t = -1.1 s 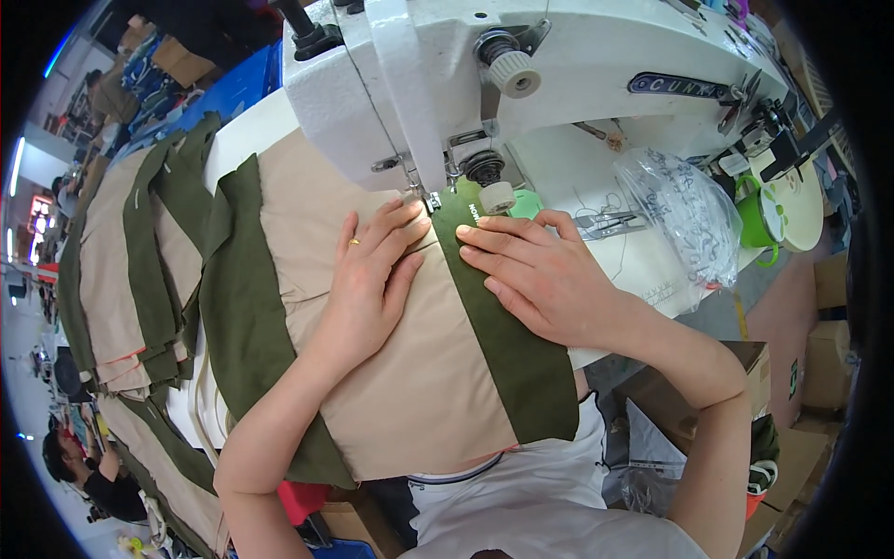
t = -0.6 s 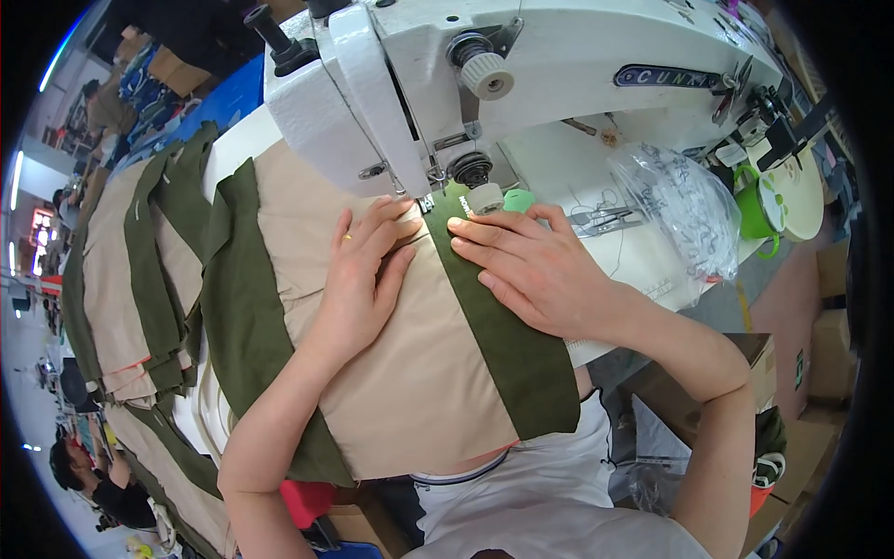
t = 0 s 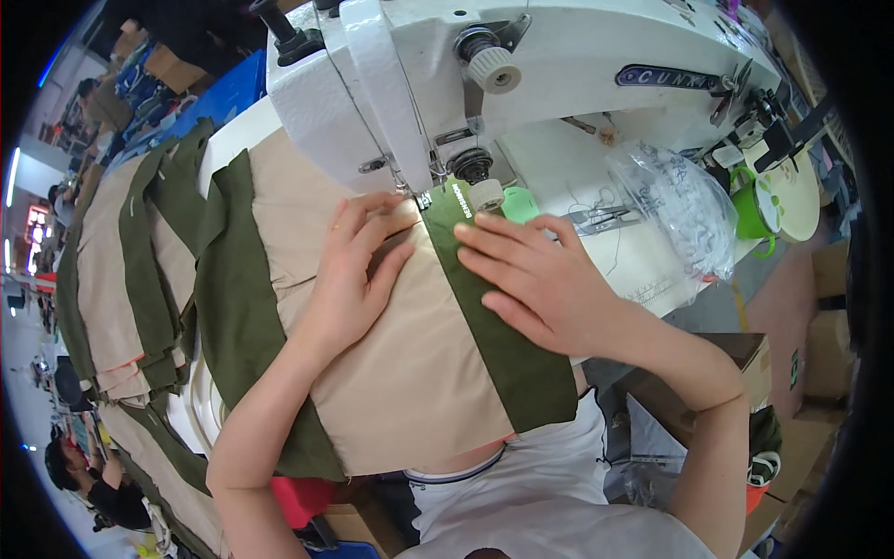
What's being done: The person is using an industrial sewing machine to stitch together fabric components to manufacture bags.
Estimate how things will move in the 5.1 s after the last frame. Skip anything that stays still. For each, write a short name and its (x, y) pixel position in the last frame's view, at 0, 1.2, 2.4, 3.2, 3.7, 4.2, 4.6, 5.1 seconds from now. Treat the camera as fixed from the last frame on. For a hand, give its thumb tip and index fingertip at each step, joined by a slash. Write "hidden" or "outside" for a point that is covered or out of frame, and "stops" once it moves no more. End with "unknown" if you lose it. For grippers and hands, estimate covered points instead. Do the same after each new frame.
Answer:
beige fabric panel with olive green borders: (400, 303) (386, 294) (379, 273) (366, 247) (359, 237) (353, 226) stops
left hand: (401, 251)/(410, 219) (398, 251)/(409, 218) (406, 276)/(414, 236) (414, 299)/(428, 254) (414, 305)/(431, 265) (412, 290)/(425, 252) (411, 285)/(422, 249) (420, 316)/(439, 283)
right hand: (492, 299)/(470, 258) (495, 303)/(468, 262) (503, 296)/(474, 263) (511, 332)/(480, 298) (514, 327)/(483, 292) (511, 317)/(478, 280) stops

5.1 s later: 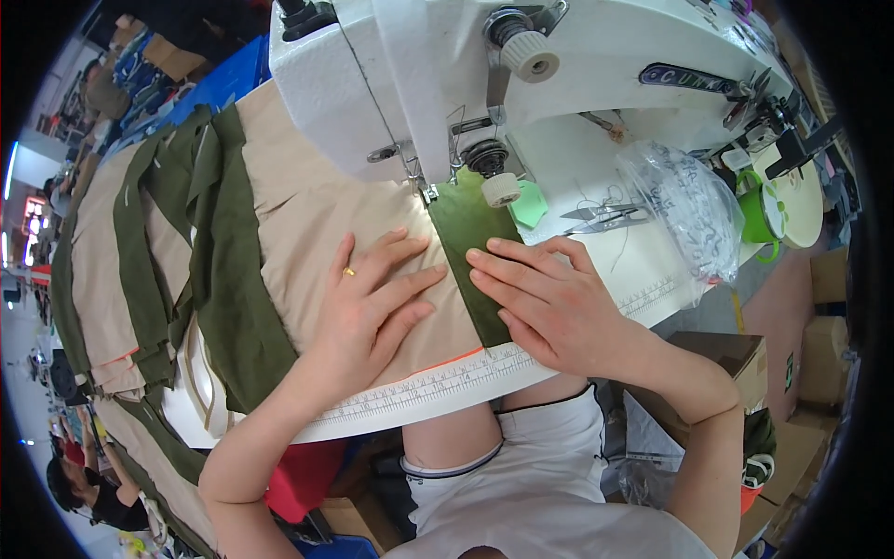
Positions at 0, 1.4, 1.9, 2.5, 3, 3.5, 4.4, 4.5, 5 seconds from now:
beige fabric panel with olive green borders: (349, 214) (333, 198) (332, 199) (327, 192) (318, 187) (316, 187) (301, 181) (300, 180) (292, 178)
left hand: (421, 311)/(441, 278) (404, 285)/(423, 252) (423, 309)/(438, 279) (414, 296)/(430, 260) (411, 281)/(425, 248) (389, 274)/(432, 259) (384, 250)/(419, 235) (382, 247)/(418, 231) (377, 230)/(410, 211)
right hand: (510, 317)/(480, 276) (503, 294)/(474, 255) (512, 306)/(488, 271) (508, 289)/(481, 252) (505, 279)/(478, 241) (508, 288)/(484, 253) (503, 271)/(473, 231) (503, 271)/(474, 229) (496, 254)/(469, 213)

